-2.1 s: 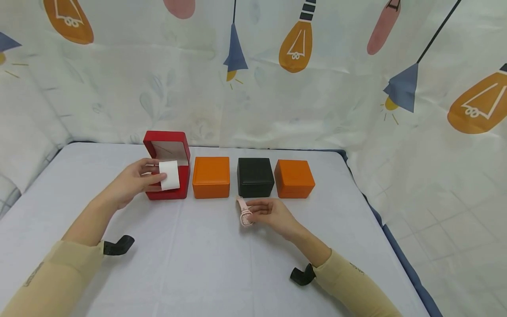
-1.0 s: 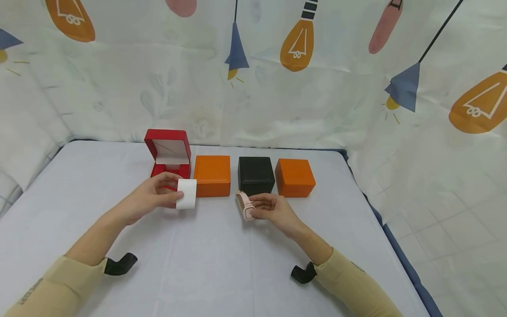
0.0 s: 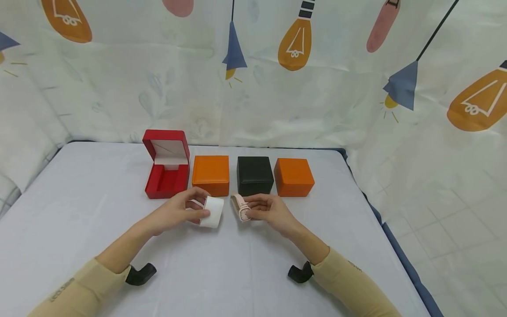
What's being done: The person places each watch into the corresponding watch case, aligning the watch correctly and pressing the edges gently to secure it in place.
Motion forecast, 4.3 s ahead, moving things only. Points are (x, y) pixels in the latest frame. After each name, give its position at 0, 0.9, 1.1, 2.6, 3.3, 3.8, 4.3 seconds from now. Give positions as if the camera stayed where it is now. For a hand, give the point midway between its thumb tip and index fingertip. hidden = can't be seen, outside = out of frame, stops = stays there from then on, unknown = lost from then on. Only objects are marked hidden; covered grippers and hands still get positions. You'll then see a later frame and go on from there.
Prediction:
white watch cushion: (212, 212) (220, 214) (221, 214) (220, 213) (222, 210) (223, 208) (224, 206)
pink wristwatch: (240, 208) (234, 212) (234, 212) (231, 212) (229, 208) stops
left hand: (199, 208) (209, 211) (210, 210) (213, 208) (213, 203) (211, 202) (212, 199)
right hand: (236, 209) (229, 212) (228, 212) (224, 214) (224, 212) (225, 209) (225, 208)

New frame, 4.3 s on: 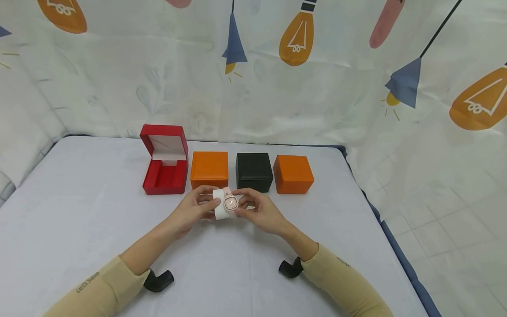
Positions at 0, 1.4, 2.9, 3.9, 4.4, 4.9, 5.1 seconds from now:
left hand: (210, 197) (215, 204) stops

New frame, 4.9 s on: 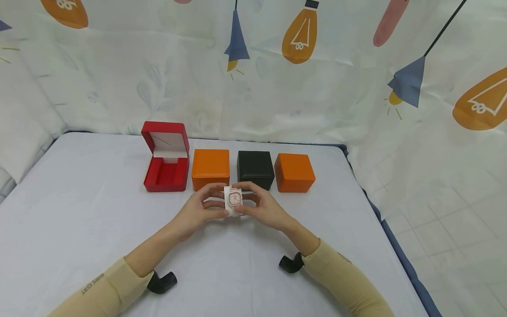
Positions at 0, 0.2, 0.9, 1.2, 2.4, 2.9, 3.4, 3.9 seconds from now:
white watch cushion: (233, 201) (232, 201) (230, 200) (229, 201) (195, 194) (175, 185) (163, 179) (162, 172)
pink wristwatch: (234, 199) (234, 199) (231, 198) (229, 198) (195, 191) (174, 183) (161, 177) (161, 169)
left hand: (218, 200) (217, 199) (217, 200) (216, 202) (182, 194) (162, 186) (148, 179) (147, 170)
right hand: (225, 200) (225, 201) (224, 201) (224, 201) (232, 203) (232, 207) stops

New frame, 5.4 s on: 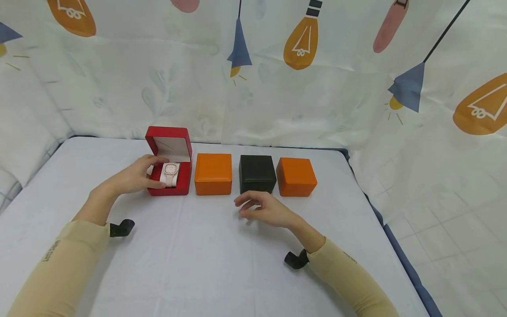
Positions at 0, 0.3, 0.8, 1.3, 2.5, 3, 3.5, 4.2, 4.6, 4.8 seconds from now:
left hand: (157, 173) (155, 173) (143, 161) (129, 128) (149, 127) (147, 131) (148, 135) (147, 143) (147, 147) (147, 148)
right hand: (229, 212) (228, 208) (221, 191) (205, 159) (169, 129) (163, 135) (163, 140) (161, 146) stops

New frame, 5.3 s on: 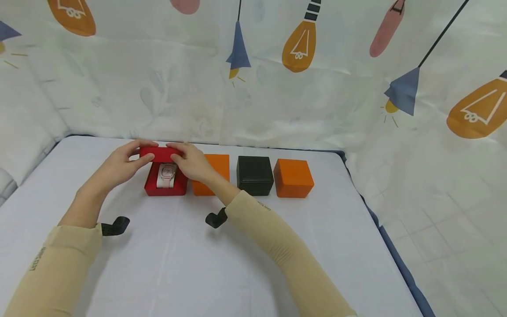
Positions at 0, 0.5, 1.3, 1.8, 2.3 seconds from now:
left hand: (144, 150) (144, 153) (144, 161) (144, 176) (143, 176)
right hand: (158, 150) (157, 153) (157, 161) (161, 170) (160, 177)

